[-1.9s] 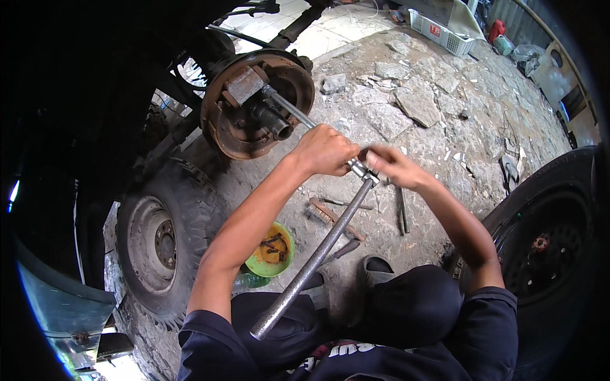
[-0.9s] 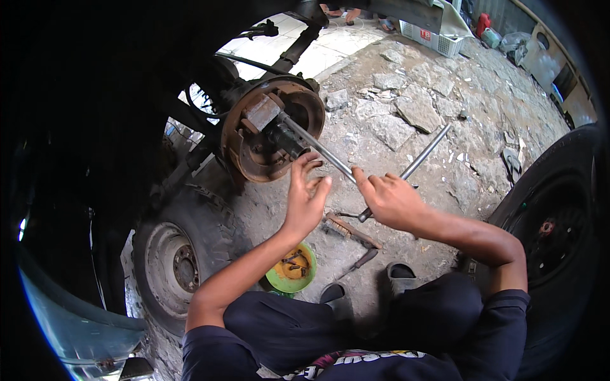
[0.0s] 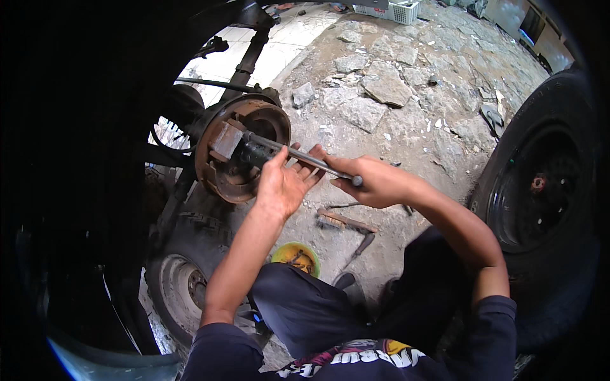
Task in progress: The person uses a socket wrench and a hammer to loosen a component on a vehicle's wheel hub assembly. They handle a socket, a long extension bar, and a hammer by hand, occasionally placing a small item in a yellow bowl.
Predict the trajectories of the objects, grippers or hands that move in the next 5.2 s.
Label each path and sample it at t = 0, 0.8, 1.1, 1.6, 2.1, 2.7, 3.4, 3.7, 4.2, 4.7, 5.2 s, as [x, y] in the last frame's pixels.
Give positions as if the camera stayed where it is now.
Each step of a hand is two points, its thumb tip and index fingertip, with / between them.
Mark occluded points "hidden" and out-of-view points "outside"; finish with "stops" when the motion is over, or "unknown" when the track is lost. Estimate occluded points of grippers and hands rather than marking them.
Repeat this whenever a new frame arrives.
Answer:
chrome socket extension bar with socket: [297, 155] [301, 166] [294, 164] [297, 168] [305, 164] [310, 163] [299, 157] [310, 162] [302, 163] stops
long steel sliding handle bar: [351, 178] [376, 164] [373, 200] [381, 160] [386, 132] [366, 195] [394, 215] [336, 242] [348, 206] [368, 254] [370, 255]
left hand: [283, 147]/[301, 147] [276, 149]/[298, 157] [273, 154]/[296, 157] [273, 153]/[290, 158] [290, 144]/[289, 153] [294, 142]/[289, 146] [284, 146]/[302, 146] [288, 144]/[298, 147] [278, 144]/[298, 149] [273, 149]/[295, 152] [275, 148]/[296, 151]
right hand: [341, 188]/[326, 164] [409, 98]/[393, 115] [375, 201]/[354, 212] [346, 219]/[341, 209] [409, 138]/[385, 117] [361, 202]/[359, 187] [367, 195]/[354, 187] [395, 199]/[397, 180] [355, 188]/[358, 180] [373, 214]/[389, 215] [369, 231]/[374, 227]

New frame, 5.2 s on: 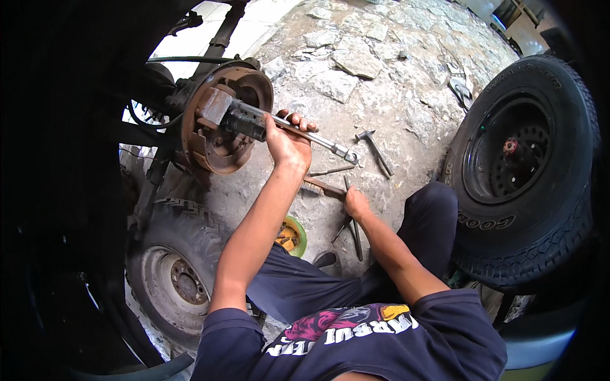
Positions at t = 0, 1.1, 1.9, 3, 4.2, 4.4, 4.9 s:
long steel sliding handle bar: [354, 219] [352, 166] [358, 154] [356, 163] [354, 152] [364, 135] [345, 171]
left hand: [263, 113]/[285, 114] [288, 114]/[309, 134] [294, 115]/[309, 135] [290, 109]/[333, 122] [293, 106]/[295, 122] [290, 103]/[292, 120] [281, 102]/[283, 117]
right hand: [349, 196]/[352, 192] [335, 165]/[340, 165] [363, 150]/[356, 134] [331, 170]/[339, 153] [359, 199]/[322, 239] [375, 160]/[330, 163] [385, 179]/[330, 195]

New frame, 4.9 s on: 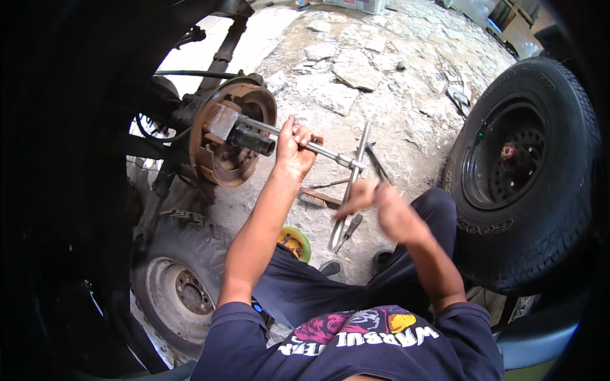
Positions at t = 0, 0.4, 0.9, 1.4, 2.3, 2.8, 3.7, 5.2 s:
long steel sliding handle bar: [351, 184] [374, 147] [347, 193] [362, 161] [362, 163] [364, 161] [336, 224] [355, 161]
left hand: [289, 116]/[291, 131] [294, 110]/[296, 124] [288, 118]/[288, 133] [281, 115]/[286, 128] [281, 127]/[301, 126] [277, 124]/[294, 128] [273, 123]/[289, 136] [271, 127]/[290, 127]
right hand: [389, 191]/[337, 206] [393, 147]/[346, 169] [374, 186]/[335, 198] [341, 192]/[337, 183] [391, 147]/[385, 126] [349, 216]/[331, 218] [312, 252]/[306, 256] [360, 157]/[364, 151]

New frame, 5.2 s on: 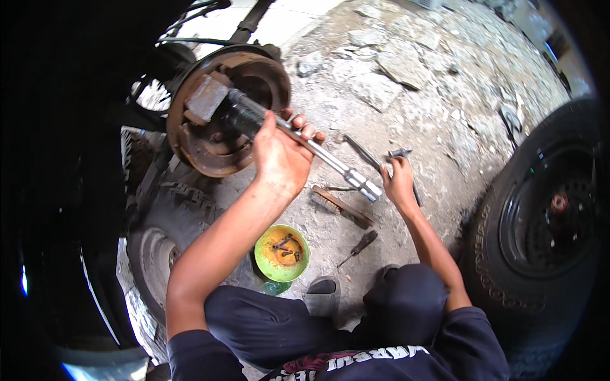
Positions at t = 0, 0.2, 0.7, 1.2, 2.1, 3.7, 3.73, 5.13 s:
left hand: [268, 112]/[291, 115] [263, 112]/[285, 117] [251, 107]/[274, 116] [262, 102]/[283, 105] [276, 118]/[292, 118] [286, 121]/[297, 122] [287, 121]/[297, 122] [279, 124]/[294, 122]
right hand: [385, 165]/[391, 158] [358, 140]/[319, 166] [327, 190]/[326, 149] [348, 164]/[351, 147] [337, 182]/[343, 162] [349, 175]/[350, 144] [359, 167]/[348, 149] [344, 191]/[335, 173]

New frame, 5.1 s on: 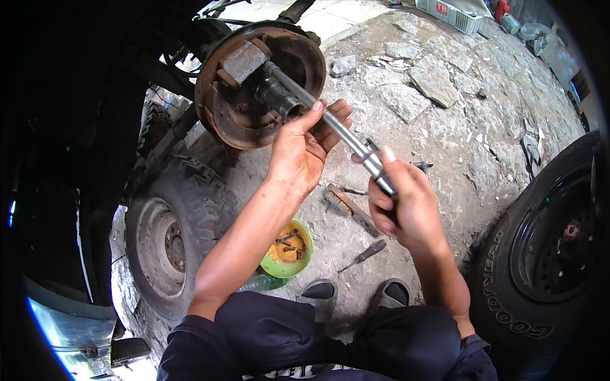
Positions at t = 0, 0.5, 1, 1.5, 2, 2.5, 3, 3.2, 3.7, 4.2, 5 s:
left hand: [315, 98]/[330, 101] [321, 98]/[333, 99] [316, 101]/[330, 102] [318, 101]/[329, 104] [314, 101]/[323, 102] [316, 106]/[326, 106] [317, 107]/[327, 108] [316, 105]/[329, 107] [319, 108]/[327, 110] [315, 106]/[327, 109] [307, 111]/[325, 110]
right hand: [374, 171]/[365, 155] [387, 157]/[387, 140] [373, 170]/[377, 147] [374, 173]/[373, 158] [368, 169]/[378, 142] [370, 170]/[376, 150] [380, 162]/[368, 157] [371, 164]/[363, 159] [376, 163]/[362, 159] [366, 172]/[365, 152] [360, 178]/[361, 162]

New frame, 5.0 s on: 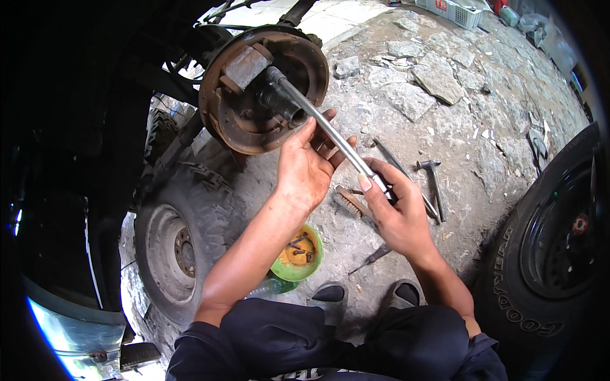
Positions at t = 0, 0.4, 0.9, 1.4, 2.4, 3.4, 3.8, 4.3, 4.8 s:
chrome socket extension bar with socket: [329, 130] [327, 131] [358, 152] [369, 195] [346, 222] [298, 162] [302, 147] [314, 142] [315, 145]
small dark bolt: hidden hidden [290, 94] [312, 153] hidden hidden hidden hidden hidden
left hand: [309, 115]/[327, 114] [316, 123]/[341, 124] [295, 117]/[321, 112] [303, 156]/[314, 152] [306, 212]/[309, 210] [261, 123]/[261, 121] [258, 112]/[257, 111] [321, 150]/[325, 136] [330, 133]/[319, 141]
right hand: [364, 180]/[365, 164] [366, 178]/[353, 176] [413, 207]/[398, 196] [420, 233]/[406, 234] [380, 257]/[365, 258] [336, 198]/[314, 195] [336, 176]/[310, 178] [354, 133]/[324, 168] [368, 222]/[378, 209]

